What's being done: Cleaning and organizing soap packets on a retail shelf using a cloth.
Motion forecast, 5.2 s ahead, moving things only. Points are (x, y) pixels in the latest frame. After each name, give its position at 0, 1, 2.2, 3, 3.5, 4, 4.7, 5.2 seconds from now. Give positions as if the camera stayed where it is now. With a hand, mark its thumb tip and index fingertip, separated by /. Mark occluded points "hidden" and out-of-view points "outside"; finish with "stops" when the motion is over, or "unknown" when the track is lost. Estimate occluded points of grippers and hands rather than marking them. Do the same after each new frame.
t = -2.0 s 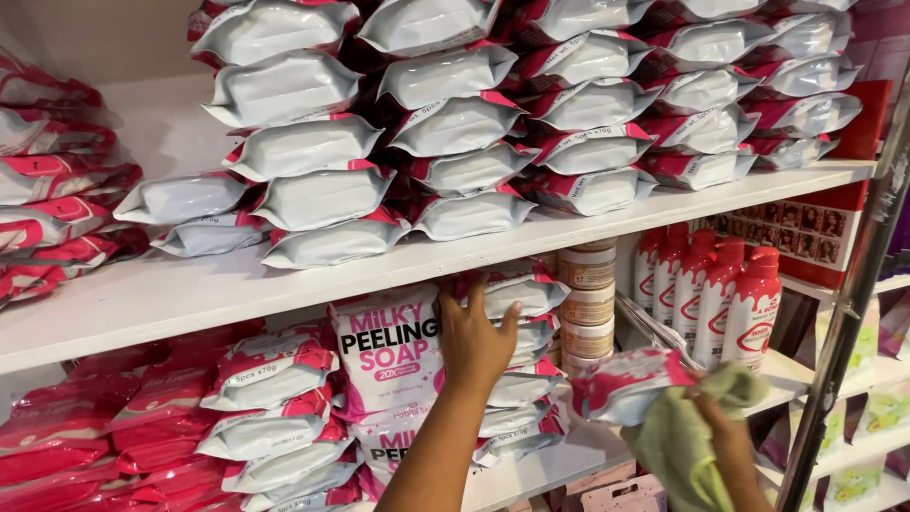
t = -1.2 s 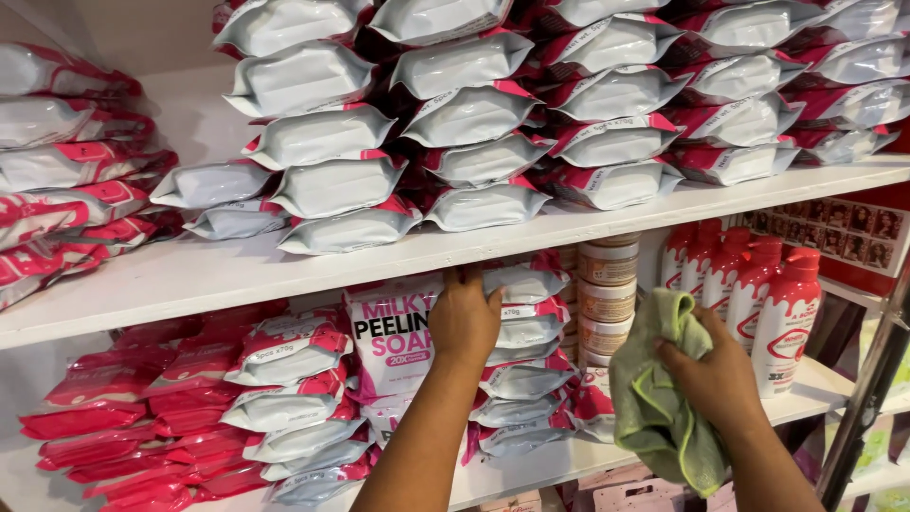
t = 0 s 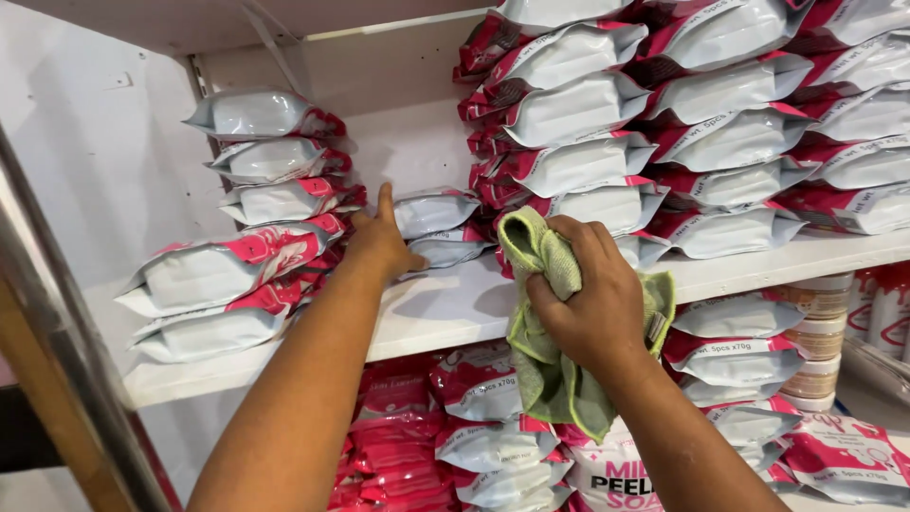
green cleaning cloth: (569, 327) (535, 336) outside outside outside outside outside outside
pair of pink and white soap packets: (438, 230) (409, 250) (607, 482) outside outside (856, 403) (838, 411) (838, 411)
left hand: (422, 265)/(381, 181) (368, 274)/(366, 207) outside/(510, 494) (845, 472)/(864, 394) (867, 460)/outside (867, 460)/(838, 392) (743, 351)/(742, 344) (774, 364)/(774, 311)
right hand: (535, 279)/(550, 225) (515, 285)/(532, 243) outside/(696, 353) outside outside (881, 423)/(889, 390) outside (901, 373)/(909, 331)

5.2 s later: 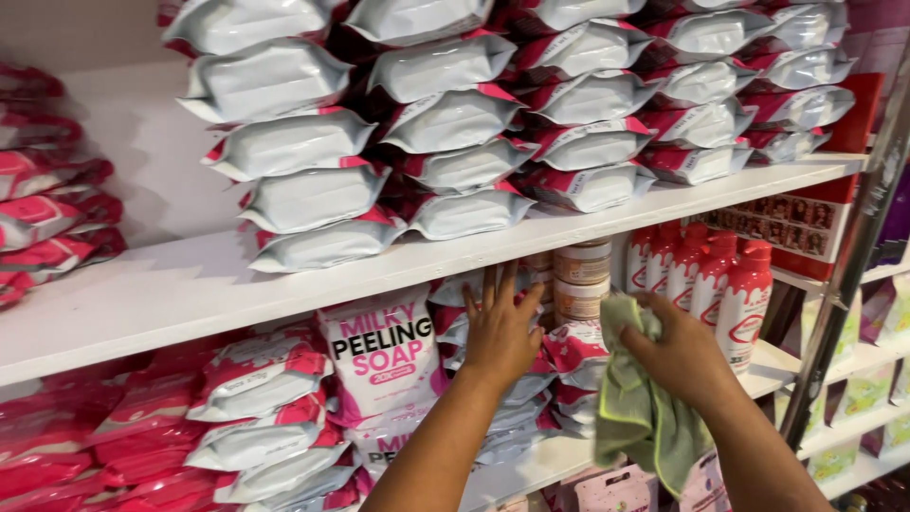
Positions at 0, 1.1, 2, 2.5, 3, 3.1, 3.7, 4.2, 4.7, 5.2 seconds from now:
green cleaning cloth: (643, 398) (101, 300) (202, 273) (81, 310) (158, 346) (198, 351) (358, 370) (388, 431) (353, 500) outside
pink and white Beauty White soap packet: (260, 375) (260, 375) (260, 375) (260, 375) (221, 383) (213, 384) (235, 366) (280, 447) (340, 405) (352, 422)
left hand: (538, 330)/(538, 282) outside outside outside (158, 399)/(159, 413) (205, 391)/(202, 414) (218, 429)/(189, 399) (186, 485)/(237, 438) (336, 508)/(375, 451) outside/(407, 459)
right hand: (622, 332)/(637, 294) (45, 327)/(79, 266) (136, 274)/(162, 240) (57, 347)/(77, 287) (215, 425)/(156, 375) (237, 438)/(197, 387) (384, 366)/(368, 354) (390, 492)/(395, 412) outside/(358, 498) outside/(391, 510)

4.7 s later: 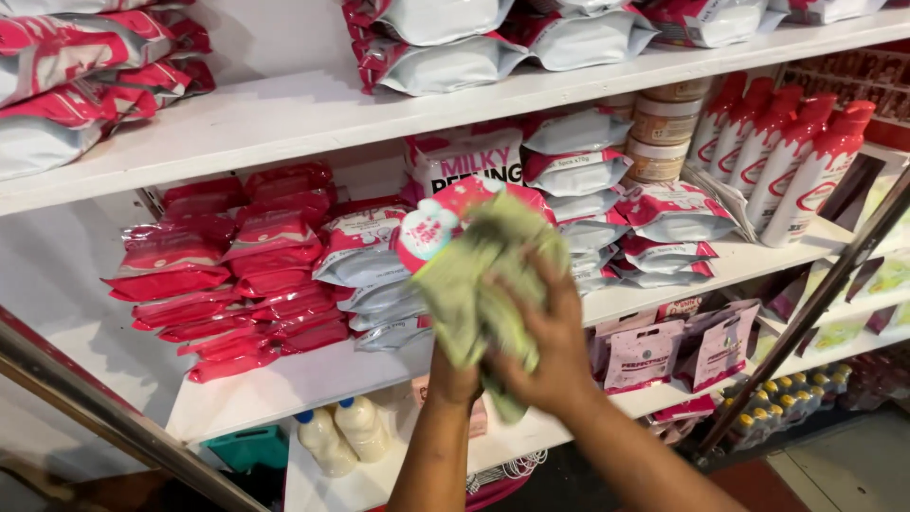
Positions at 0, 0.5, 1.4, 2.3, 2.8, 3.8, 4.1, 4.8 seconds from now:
green cleaning cloth: (486, 284) (497, 305) (509, 296) (561, 315) (517, 371) (455, 342) (518, 354) (585, 332)
pink and white Beauty White soap packet: (448, 235) (454, 249) (433, 264) (496, 260) (530, 285) (446, 235) (494, 245) (495, 323)
left hand: (461, 298)/(480, 268) (476, 308)/(503, 276) (410, 306)/(435, 277) (412, 288)/(389, 274) (420, 343)/(451, 288) (395, 325)/(403, 266) (392, 334)/(417, 275) (398, 345)/(417, 315)
right hand: (495, 345)/(494, 280) (507, 352)/(513, 293) (470, 352)/(503, 302) (515, 326)/(550, 278) (509, 326)/(519, 295) (424, 390)/(463, 322) (458, 364)/(492, 323) (548, 336)/(555, 289)

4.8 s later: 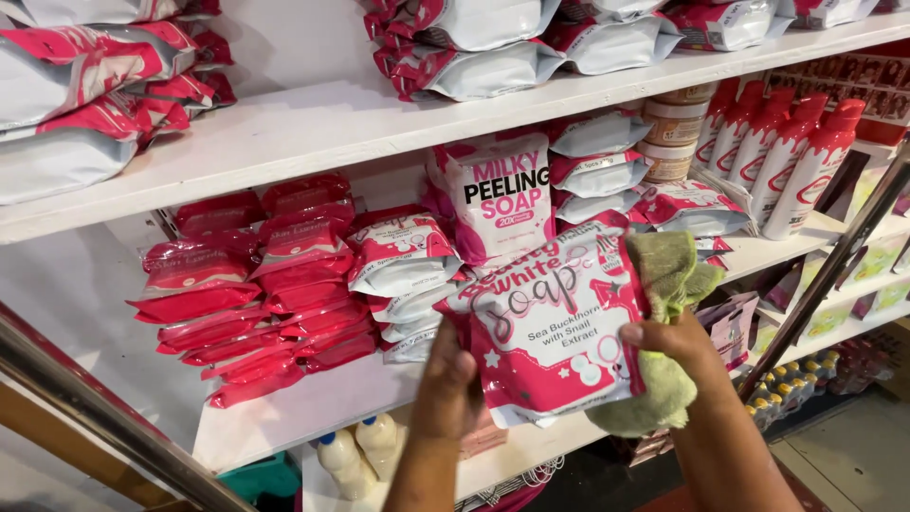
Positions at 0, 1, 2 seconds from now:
green cleaning cloth: (661, 327) (470, 221) (387, 107)
pink and white Beauty White soap packet: (552, 324) (411, 305) (288, 94)
left hand: (478, 352)/(486, 320) (421, 290)/(396, 241) (201, 42)/(204, 40)
right hand: (627, 333)/(617, 285) (468, 260)/(500, 184) (412, 139)/(407, 65)

